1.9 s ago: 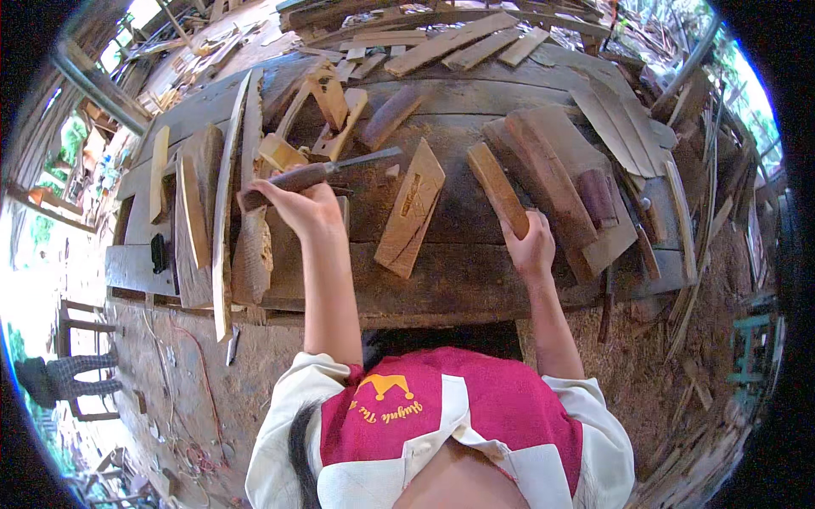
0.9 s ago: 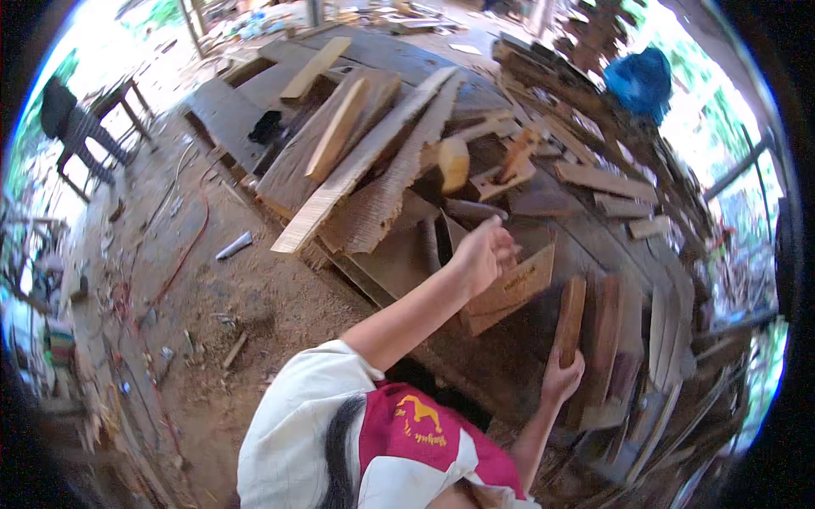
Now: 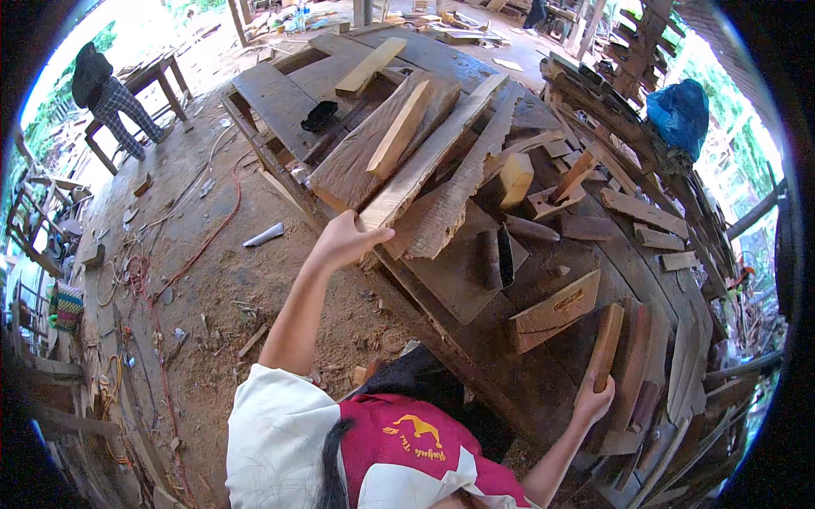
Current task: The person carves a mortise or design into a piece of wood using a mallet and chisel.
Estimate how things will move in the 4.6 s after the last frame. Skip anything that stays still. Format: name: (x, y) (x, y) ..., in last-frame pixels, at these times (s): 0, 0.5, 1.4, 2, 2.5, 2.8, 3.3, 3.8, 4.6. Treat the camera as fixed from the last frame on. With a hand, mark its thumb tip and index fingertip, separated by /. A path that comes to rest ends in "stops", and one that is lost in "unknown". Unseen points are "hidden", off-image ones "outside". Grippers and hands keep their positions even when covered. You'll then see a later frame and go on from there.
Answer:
long plank with jagged edge: (469, 176) (452, 174) (467, 162) (437, 144) (448, 143) (455, 129) (489, 177) (481, 170) (581, 166)
long narrow pale plank: (432, 150) (433, 142) (443, 149) (442, 179) stops
left hand: (391, 236)/(359, 238) (378, 236)/(354, 233) (418, 232)/(402, 198) (351, 185)/(357, 182) (331, 193)/(345, 193) (335, 196)/(347, 191) (368, 255)/(390, 237) (357, 252)/(386, 236) (393, 247)/(406, 215)
right hand: (592, 372)/(608, 375) (595, 369)/(606, 375) (592, 370)/(604, 376) (591, 371)/(603, 375) (590, 371)/(602, 377) (590, 370)/(602, 377) (590, 370)/(602, 378) (591, 371)/(603, 377) (608, 347)/(641, 346)

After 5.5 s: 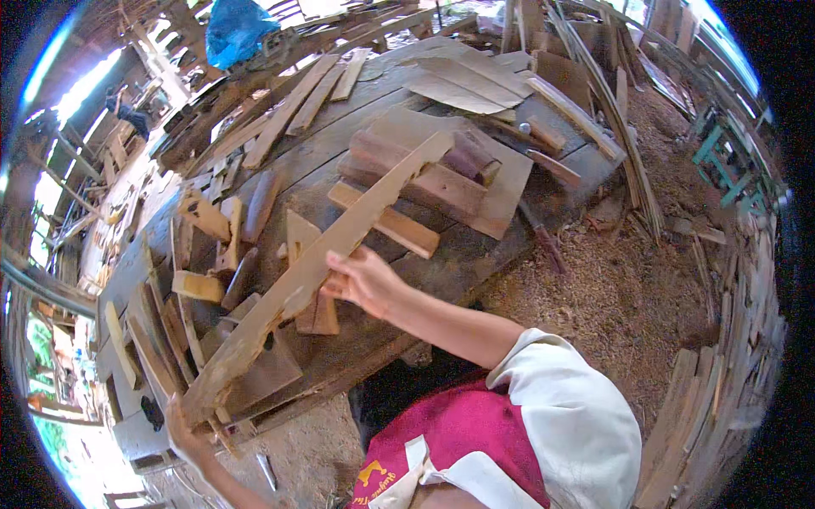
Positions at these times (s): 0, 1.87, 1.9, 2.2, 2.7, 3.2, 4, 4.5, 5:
long plank with jagged edge: (309, 270) (284, 319) (283, 321) (281, 312) (289, 311) (346, 217) (279, 321) (285, 319) (286, 318)
hand saw with dark red handle: (535, 225) (535, 225) (535, 225) (535, 225) (531, 223) (542, 225) (431, 144) (360, 173) (362, 177)
left hand: (187, 415)/(175, 397) (270, 362)/(245, 333) (271, 360)/(245, 332) (271, 350)/(239, 329) (310, 271)/(286, 244) (364, 225)/(336, 194) (375, 213)/(340, 198) (377, 215)/(343, 198) (380, 214)/(347, 202)
right hand: (327, 254)/(327, 247) (293, 342)/(286, 354) (303, 340)/(294, 354) (460, 254)/(447, 263) (539, 241)/(551, 245) (564, 260)/(569, 263) (497, 218)/(496, 205) (407, 205)/(418, 203) (409, 205)/(417, 202)

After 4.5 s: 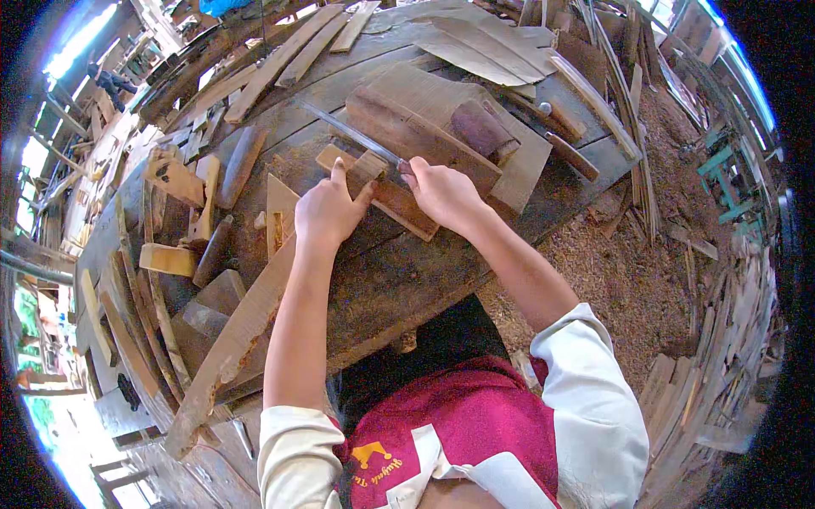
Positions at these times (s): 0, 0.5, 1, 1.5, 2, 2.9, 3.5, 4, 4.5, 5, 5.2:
hand saw with dark red handle: (358, 135) (357, 140) (357, 139) (362, 137) (371, 145) (370, 146) (390, 157) (424, 178) (370, 147) (379, 154) (418, 174)
left hand: (373, 186)/(335, 162) (376, 184)/(338, 166) (376, 187)/(337, 165) (385, 188)/(342, 150) (386, 182)/(336, 144) (399, 181)/(349, 157) (389, 178)/(352, 159) stops
right hand: (409, 177)/(421, 176) (411, 177)/(420, 174) (411, 177)/(421, 175) (423, 178)/(424, 175) (439, 188)/(443, 185) (436, 173)/(441, 172) (457, 199)/(464, 196) (493, 223)/(503, 218) (438, 180)/(442, 180) (444, 190)/(450, 188) (483, 218)/(493, 216)

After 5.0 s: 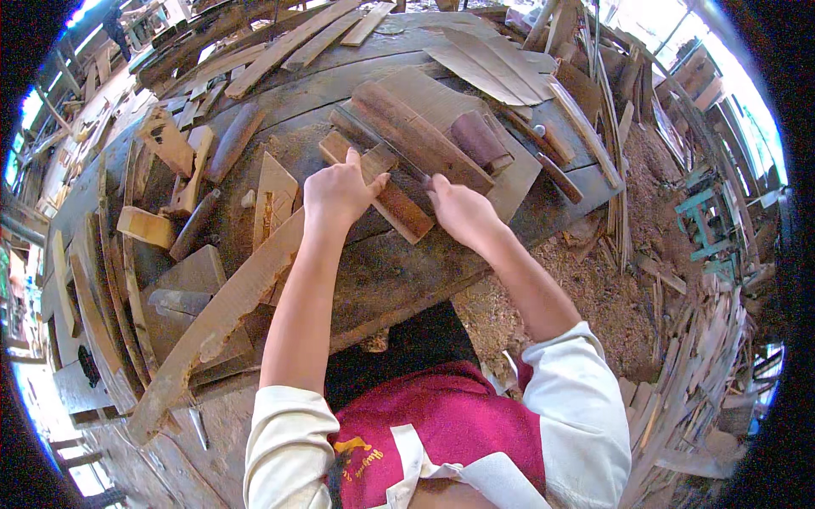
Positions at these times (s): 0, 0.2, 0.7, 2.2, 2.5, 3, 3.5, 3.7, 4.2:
hand saw with dark red handle: (385, 148) (420, 173) (367, 125) (362, 126) (385, 148) (345, 115) (385, 144) (353, 120) (391, 147)
left hand: (386, 177)/(349, 150) (386, 178)/(349, 151) (387, 174)/(349, 148) (373, 161)/(336, 150) (370, 162)/(333, 149) (376, 161)/(337, 140) stops
right hand: (438, 193)/(444, 192) (473, 225)/(483, 224) (419, 167)/(422, 169) (413, 164)/(419, 163) (437, 189)/(445, 187) (401, 154)/(406, 154) (435, 181)/(445, 180) (399, 155)/(409, 155) (447, 186)/(456, 185)

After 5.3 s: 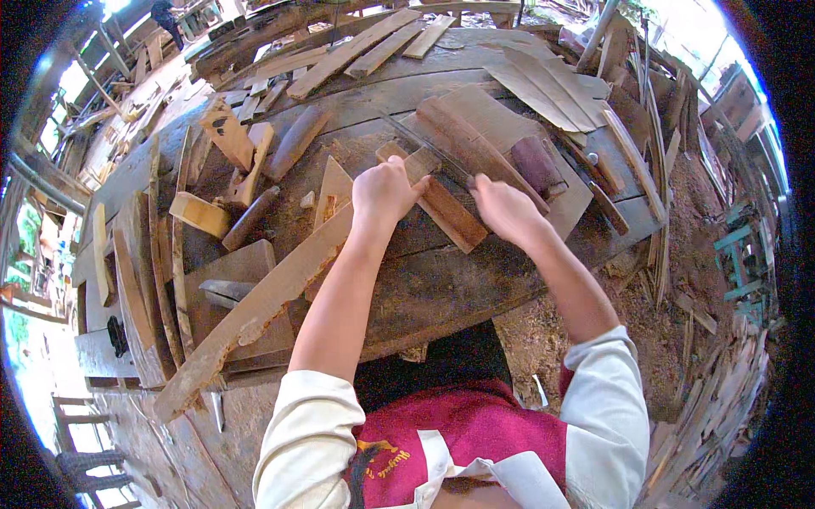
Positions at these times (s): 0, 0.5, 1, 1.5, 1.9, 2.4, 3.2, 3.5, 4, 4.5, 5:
hand saw with dark red handle: (429, 148) (462, 182) (410, 129) (471, 187) (420, 139) (473, 186) (473, 185) (468, 175) (415, 139) (455, 173) (443, 155)
right hand: (480, 191)/(485, 192) (508, 230)/(517, 226) (458, 177)/(467, 177) (521, 243)/(529, 240) (465, 184)/(475, 184) (522, 237)/(531, 235) (521, 235)/(532, 233) (517, 218)/(528, 217) (461, 177)/(471, 178) (501, 221)/(512, 221) (494, 201)/(505, 200)

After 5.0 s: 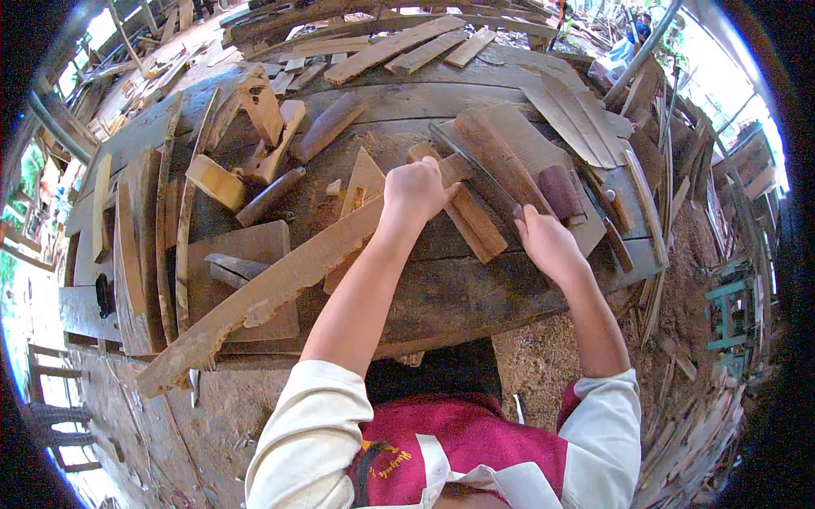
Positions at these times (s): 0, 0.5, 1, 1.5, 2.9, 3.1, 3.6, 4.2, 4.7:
hand saw with dark red handle: (476, 168) (458, 153) (479, 174) (464, 158) (479, 175) (446, 138) (483, 188) (448, 141) (495, 198)
right hand: (518, 221)/(528, 222) (500, 209)/(509, 209) (522, 226)/(530, 227) (502, 214)/(512, 214) (522, 233)/(531, 232) (486, 186)/(492, 186) (527, 246)/(535, 247) (487, 192)/(495, 192) (534, 260)/(543, 259)

